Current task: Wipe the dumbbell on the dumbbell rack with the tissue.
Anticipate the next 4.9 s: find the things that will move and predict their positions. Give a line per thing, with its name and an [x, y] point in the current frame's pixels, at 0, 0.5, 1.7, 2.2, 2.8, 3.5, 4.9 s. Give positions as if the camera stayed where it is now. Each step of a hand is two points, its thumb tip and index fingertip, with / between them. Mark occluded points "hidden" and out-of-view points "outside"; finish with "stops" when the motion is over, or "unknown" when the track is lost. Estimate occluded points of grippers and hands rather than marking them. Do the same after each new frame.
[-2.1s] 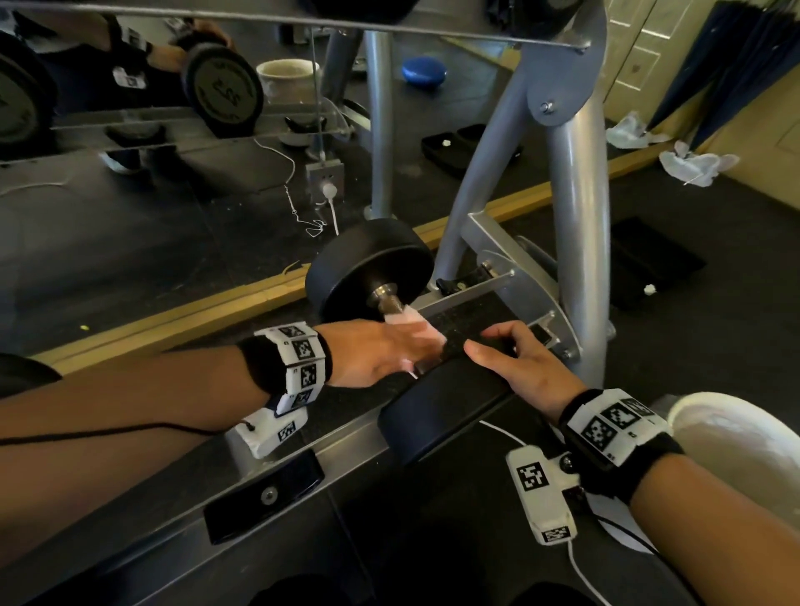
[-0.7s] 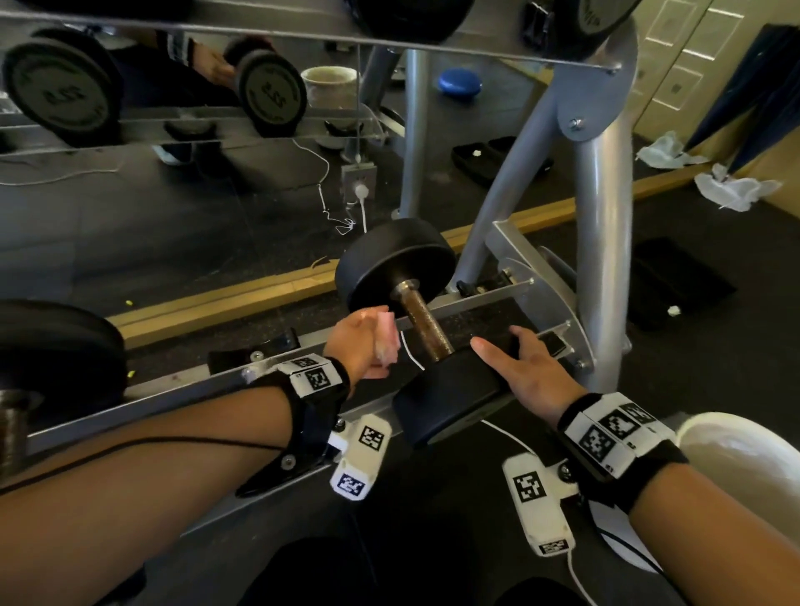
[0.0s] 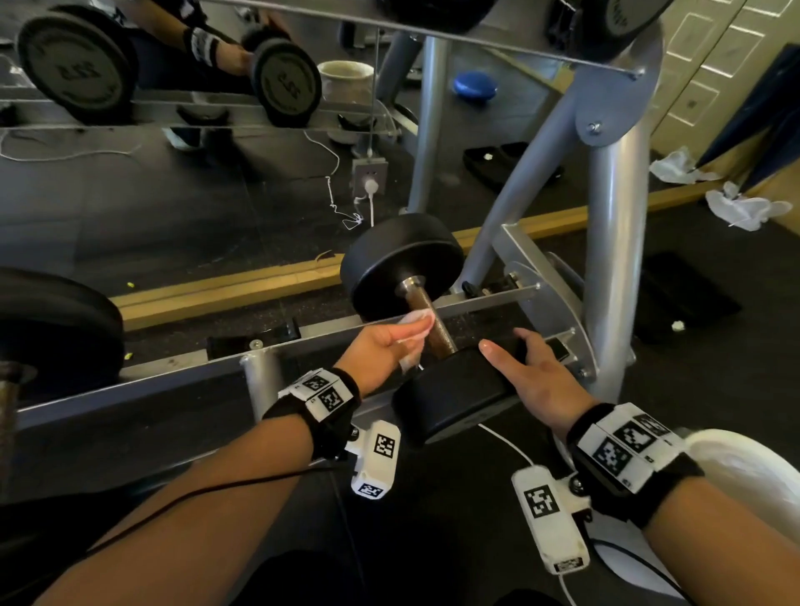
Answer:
pale pink tissue: [415, 332] [409, 320] [411, 328] [391, 304] [394, 308] [436, 313] [465, 303]
left hand: [426, 335]/[436, 322] [417, 315]/[428, 313] [428, 326]/[439, 337] [404, 304]/[415, 311] [404, 300]/[415, 309] [426, 300]/[438, 280] [503, 332]/[485, 324]
right hand: [480, 341]/[512, 326] [480, 339]/[510, 327] [485, 342]/[504, 329] [487, 344]/[504, 329] [487, 340]/[507, 327] [481, 344]/[508, 331] [470, 294]/[451, 287]

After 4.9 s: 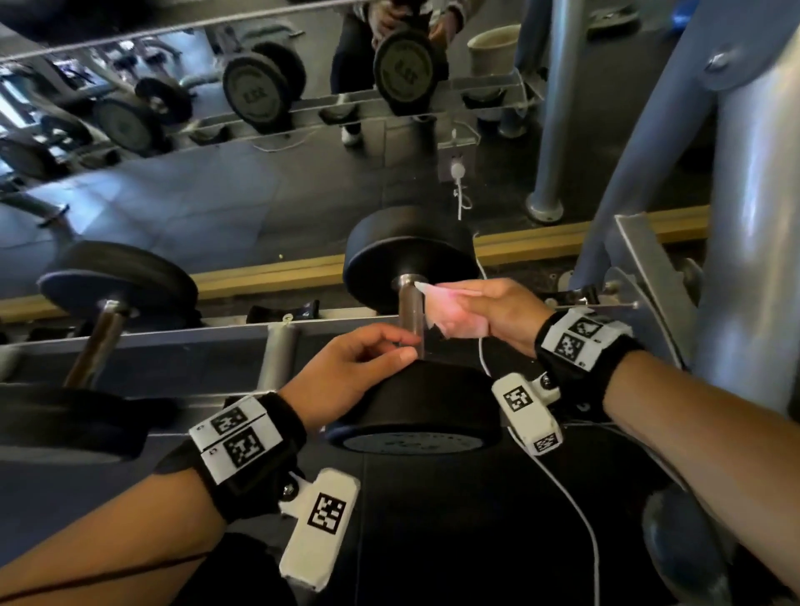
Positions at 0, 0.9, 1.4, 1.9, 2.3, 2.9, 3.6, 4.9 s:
pale pink tissue: [452, 312] [453, 320] [454, 322] [455, 339] [446, 336] [449, 347] [453, 307] [465, 355]
left hand: [409, 355]/[420, 342] [397, 363]/[427, 353] [402, 363]/[428, 354] [401, 362]/[429, 352] [401, 362]/[426, 352] [403, 360]/[428, 351] [400, 360]/[426, 352] [410, 373]/[411, 353]
right hand: [456, 302]/[442, 291] [452, 320]/[427, 304] [456, 313]/[432, 301] [457, 330]/[433, 328] [444, 332]/[419, 337] [434, 350]/[425, 365] [454, 301]/[436, 302] [452, 352]/[439, 355]

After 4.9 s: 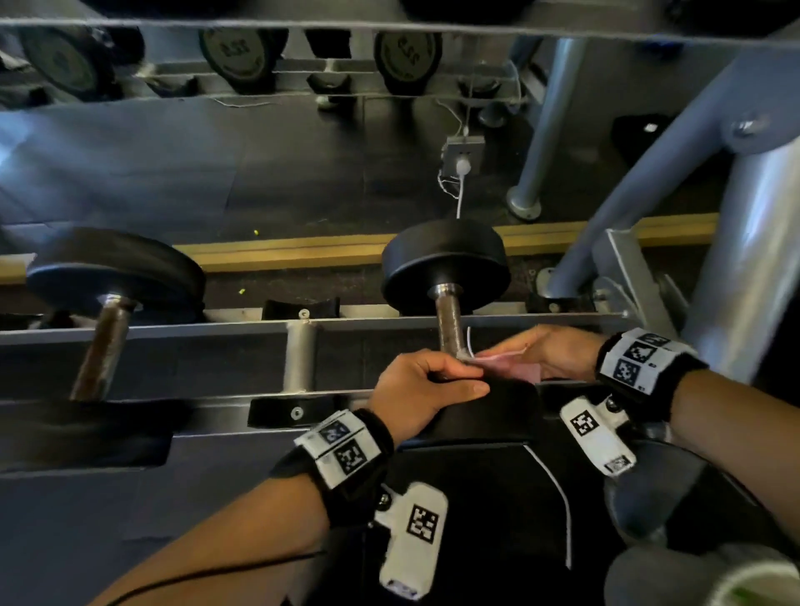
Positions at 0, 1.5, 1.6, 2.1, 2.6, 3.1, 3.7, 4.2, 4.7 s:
pale pink tissue: [509, 366] hidden hidden outside outside outside outside outside outside

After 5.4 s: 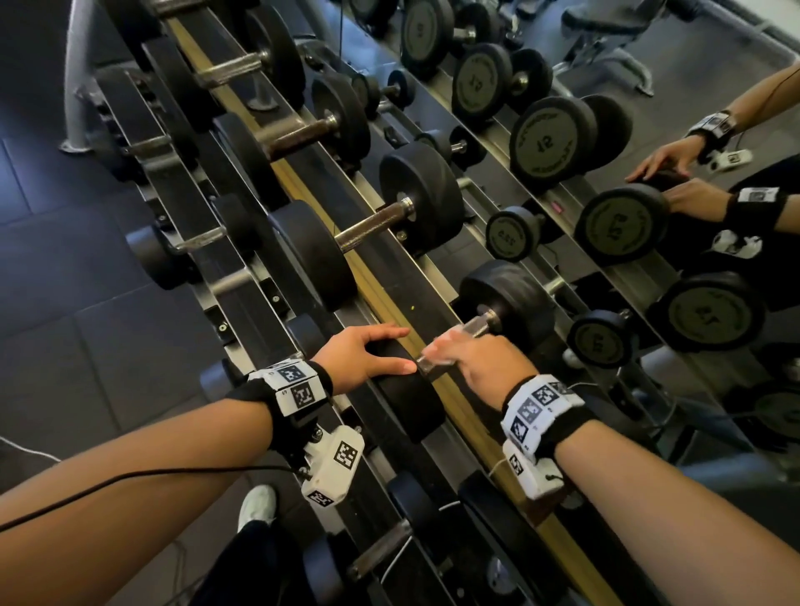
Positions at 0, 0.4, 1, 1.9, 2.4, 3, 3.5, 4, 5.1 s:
pale pink tissue: [445, 346] [439, 350] [447, 343] [446, 341] [446, 341] [430, 351] [449, 337] [463, 335] [441, 374]
left hand: [414, 369]/[411, 330] [413, 370]/[409, 327] [411, 372]/[402, 329] [410, 368]/[403, 329] [408, 368]/[402, 329] [406, 374]/[395, 317] [402, 373]/[396, 321] [404, 376]/[402, 318] [402, 373]/[408, 332]
right hand: [458, 360]/[426, 350] [445, 374]/[415, 362] [453, 354]/[432, 337] [461, 345]/[434, 328] [468, 350]/[435, 334] [456, 354]/[421, 345] [474, 363]/[435, 336] [488, 359]/[448, 323] [440, 364]/[428, 371]

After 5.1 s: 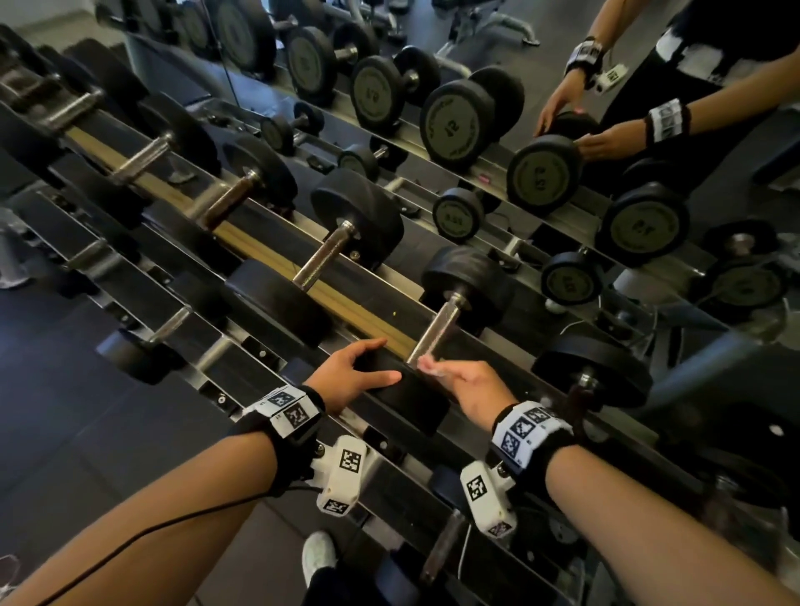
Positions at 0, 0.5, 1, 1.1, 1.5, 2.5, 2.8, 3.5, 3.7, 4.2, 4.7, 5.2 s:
pale pink tissue: [429, 366] [438, 359] [437, 351] [444, 354] [457, 347] [442, 371] [446, 351] [434, 374] [447, 356] [435, 364] [435, 364] [447, 347]
right hand: [424, 358]/[417, 368] [436, 359]/[427, 360] [438, 373]/[431, 342] [439, 362]/[432, 350] [460, 341]/[471, 342] [438, 356]/[443, 362] [445, 342]/[448, 347] [430, 365]/[441, 373] [442, 346]/[451, 351] [435, 354]/[438, 359] [435, 354]/[438, 356] [446, 343]/[450, 343]

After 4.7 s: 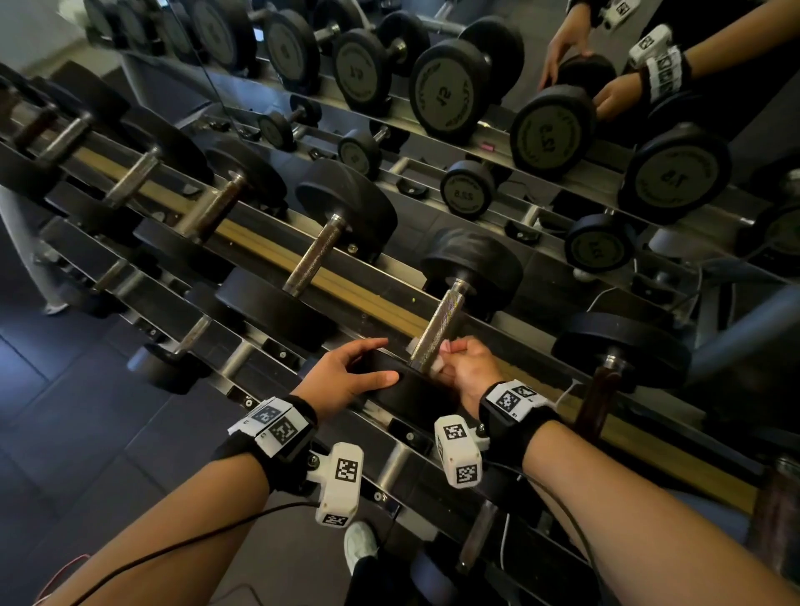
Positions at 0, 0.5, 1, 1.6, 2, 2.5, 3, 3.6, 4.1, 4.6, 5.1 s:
pale pink tissue: [441, 357] [453, 338] [461, 325] [462, 324] [461, 315] [439, 360] [547, 379] [658, 428] [625, 383] [632, 459] [618, 418]
left hand: [392, 380]/[389, 339] [393, 381]/[390, 342] [392, 379]/[392, 343] [391, 378]/[391, 342] [391, 380]/[392, 345] [395, 379]/[391, 348] [434, 366]/[439, 328] [583, 465]/[585, 428] [570, 467]/[575, 455] stops
right hand: [441, 347]/[443, 348] [452, 333]/[454, 333] [456, 332]/[462, 320] [464, 321]/[468, 325] [461, 318]/[463, 319] [439, 355]/[448, 366] [568, 387]/[571, 371] [669, 424]/[658, 403] [640, 396]/[615, 374] [620, 447]/[603, 441] [619, 426]/[603, 422]

